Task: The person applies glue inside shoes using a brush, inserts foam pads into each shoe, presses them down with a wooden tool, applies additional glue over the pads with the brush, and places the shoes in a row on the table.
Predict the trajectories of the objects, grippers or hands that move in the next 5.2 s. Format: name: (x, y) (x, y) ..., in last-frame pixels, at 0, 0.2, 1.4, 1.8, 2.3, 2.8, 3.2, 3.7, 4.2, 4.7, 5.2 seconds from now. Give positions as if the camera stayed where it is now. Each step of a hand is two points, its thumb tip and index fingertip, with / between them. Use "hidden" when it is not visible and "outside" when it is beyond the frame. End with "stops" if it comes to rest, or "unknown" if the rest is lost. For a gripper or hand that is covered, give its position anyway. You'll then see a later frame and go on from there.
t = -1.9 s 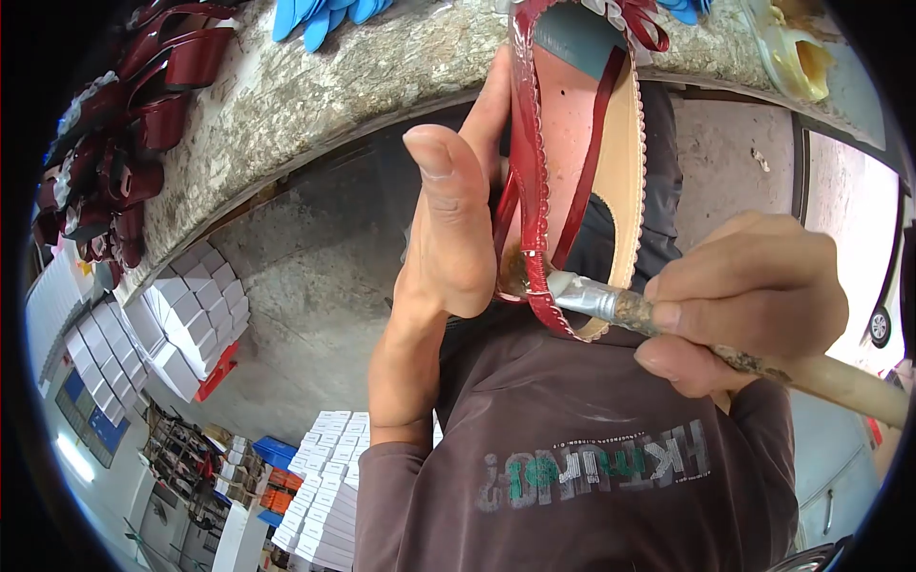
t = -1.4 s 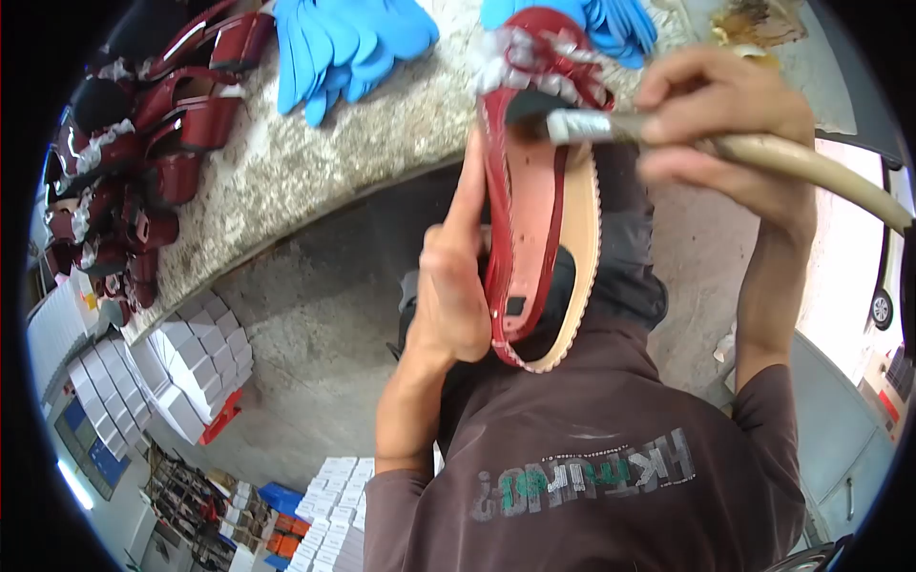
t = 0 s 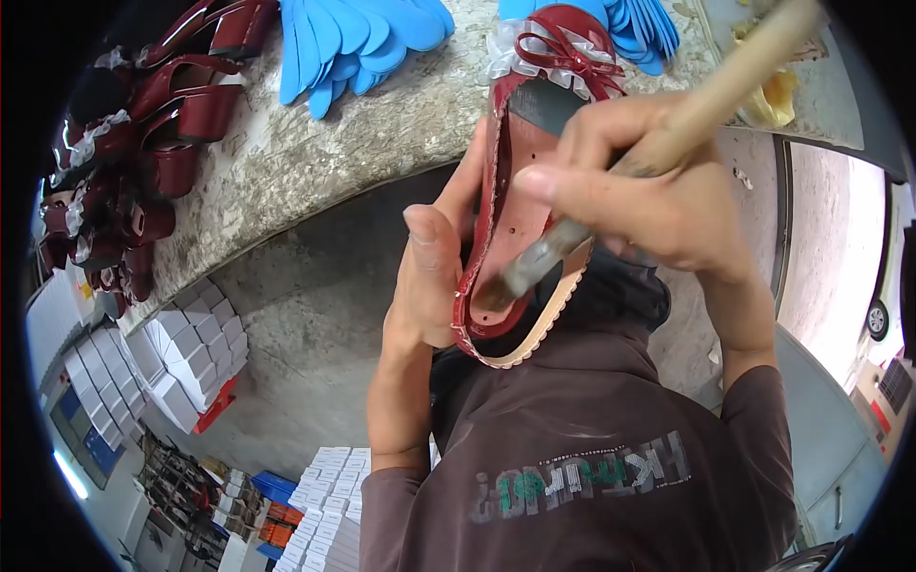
red slingback shoe with bow and lace: (532, 186) (532, 174) (548, 168) (542, 159) (547, 151) (542, 147) (539, 150) (533, 146) (505, 143) (541, 172) (551, 173)
wooden-handled glue brush: (644, 160) hidden hidden (846, 122) (593, 191) (575, 183) (581, 290) (650, 220) (906, 286) (845, 237) (682, 270)
blue foam insole pad: hidden hidden hidden hidden (549, 239) (543, 215) (543, 189) (538, 177) (514, 184) (542, 207) (533, 198)
left hand: (391, 208)/(499, 133) (369, 223)/(496, 128) (498, 205)/(586, 206) (487, 220)/(562, 210) (509, 266)/(543, 208) (538, 295)/(546, 217) (539, 291)/(551, 220) (543, 286)/(548, 219) (403, 176)/(556, 184) (464, 262)/(517, 145) (435, 233)/(496, 132)

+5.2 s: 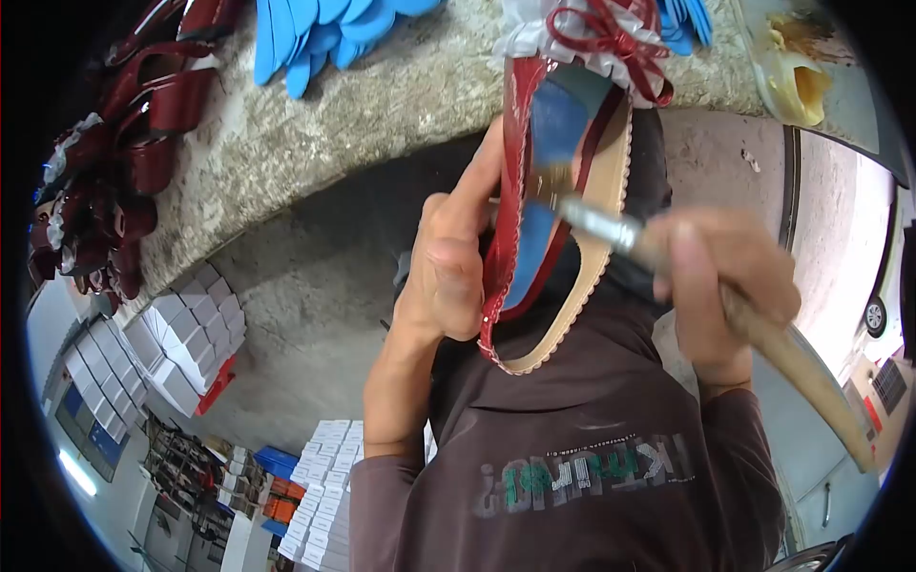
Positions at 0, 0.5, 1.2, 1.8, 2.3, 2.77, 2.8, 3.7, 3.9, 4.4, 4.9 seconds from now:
red slingback shoe with bow and lace: (565, 157) (563, 173) (581, 44) hidden hidden hidden hidden hidden hidden hidden hidden
wooden-handled glue brush: (716, 293) (717, 313) (896, 339) hidden hidden hidden hidden hidden (895, 196) hidden (726, 202)
blue foam insole pad: (545, 186) (546, 200) (621, 120) hidden hidden hidden hidden hidden hidden hidden hidden
red slingback shoe with bow and lace: hidden hidden hidden hidden hidden hidden hidden (267, 220) (463, 192) (550, 170) (574, 169)
left hand: (431, 252)/(504, 109) (418, 265)/(520, 112) (487, 306)/(561, 43) unknown
right hand: (668, 256)/(668, 278) (688, 253)/(679, 296) (892, 281)/(899, 232) unknown

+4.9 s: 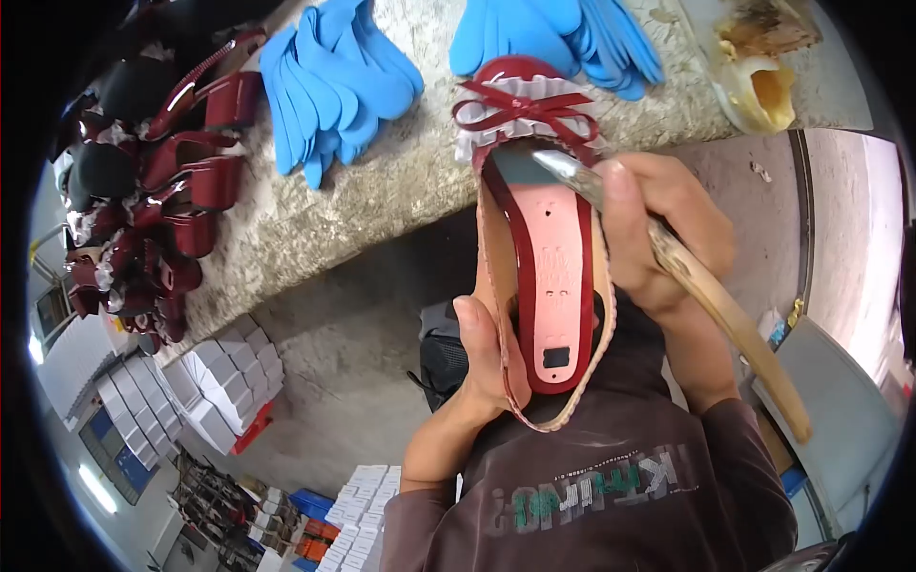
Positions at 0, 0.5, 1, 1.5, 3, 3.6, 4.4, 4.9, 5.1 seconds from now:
wooden-handled glue brush: (666, 250) (688, 239) (646, 366) (649, 412) (645, 308) (608, 194) outside hidden (768, 238)
red slingback shoe with bow and lace: (541, 236) (537, 226) (532, 264) (536, 267) (533, 224) (491, 236) (509, 205) (514, 214) (508, 208)
blue foam insole pad: hidden hidden hidden hidden hidden hidden hidden (800, 18) (546, 289)
left hand: (434, 295)/(537, 234) (427, 293)/(481, 183) (400, 279)/(490, 180) (420, 274)/(502, 185) (514, 354)/(454, 197) (372, 277)/(460, 162) (455, 246)/(544, 225) (463, 256)/(522, 222) (466, 265)/(521, 236)
right hand: (622, 174)/(621, 181) (644, 181)/(639, 206) (647, 342)/(632, 344) (593, 415)/(612, 385) (597, 229)/(602, 229) (537, 164)/(566, 200) outside unknown

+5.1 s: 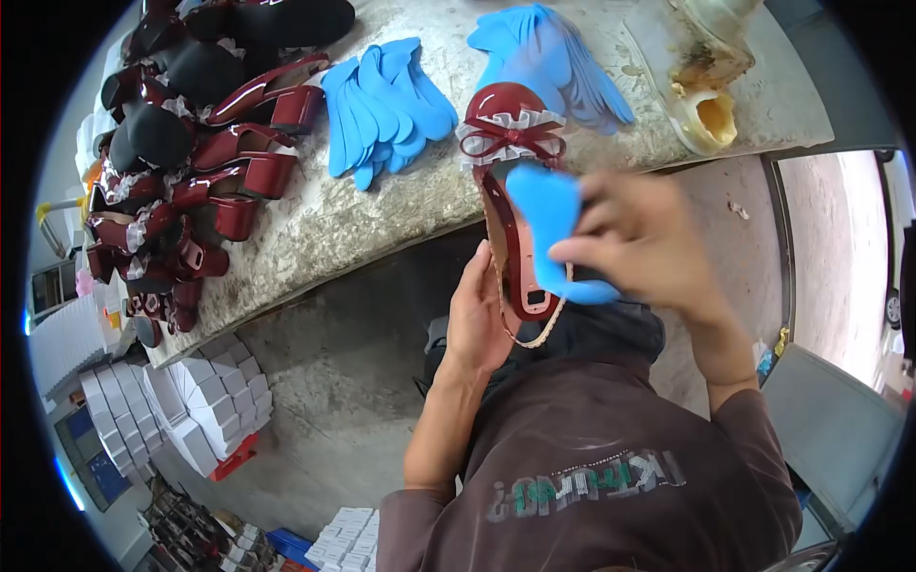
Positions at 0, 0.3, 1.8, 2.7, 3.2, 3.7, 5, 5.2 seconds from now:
wooden-handled glue brush: (679, 175) (551, 243) (826, 206) (619, 245) (635, 306) (638, 224) (758, 110) (758, 110)
red slingback shoe with bow and lace: (518, 207) (525, 207) (508, 199) (543, 213) (535, 220) (548, 221) (402, 305) (542, 290)
blue foam insole pad: (551, 236) (535, 239) (521, 230) (543, 235) (530, 232) (544, 234) (445, 331) (574, 308)
left hand: (485, 250)/(527, 230) (530, 297)/(539, 252) (470, 277)/(522, 249) (473, 277)/(511, 205) (469, 255)/(509, 195) (465, 258)/(518, 197) (403, 402)/(449, 286) (539, 388)/(546, 260)
right hand: (572, 248)/(575, 194) (551, 231)/(565, 211) (810, 154)/(792, 152) (585, 207)/(597, 207) (616, 281)/(616, 281) (602, 183)/(601, 216) (754, 252)/(759, 209) (610, 392)/(733, 326)

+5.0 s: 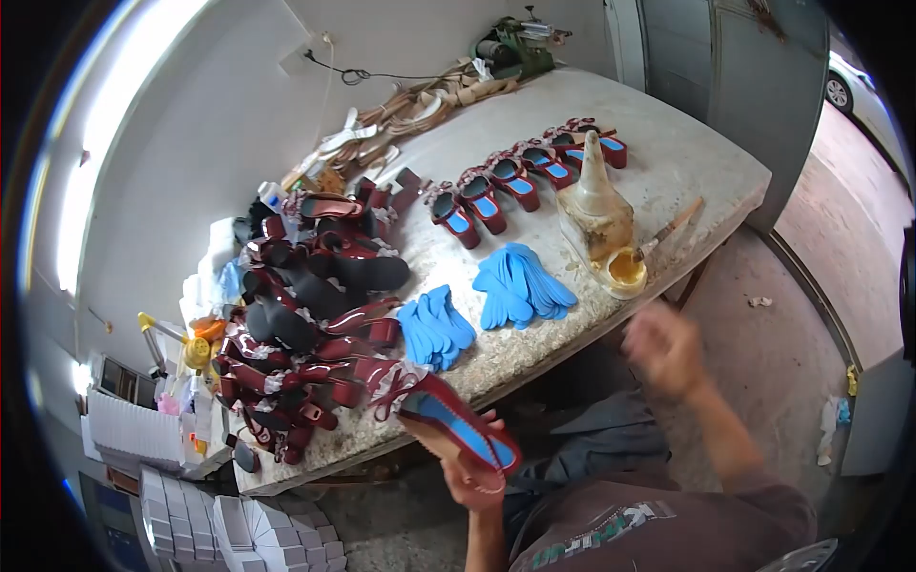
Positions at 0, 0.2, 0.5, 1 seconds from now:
red slingback shoe with bow and lace: (441, 418) (488, 395) (619, 204) (640, 123)
blue foam insole pad: (462, 430) (507, 402) (637, 229) (646, 127)
left hand: (440, 461)/(466, 413) (499, 442)/(508, 392) (543, 391)/(520, 308) (405, 189)/(398, 176)
right hand: (638, 342)/(637, 314) (554, 451)/(575, 383) (655, 286)/(709, 224) (657, 143)/(675, 115)

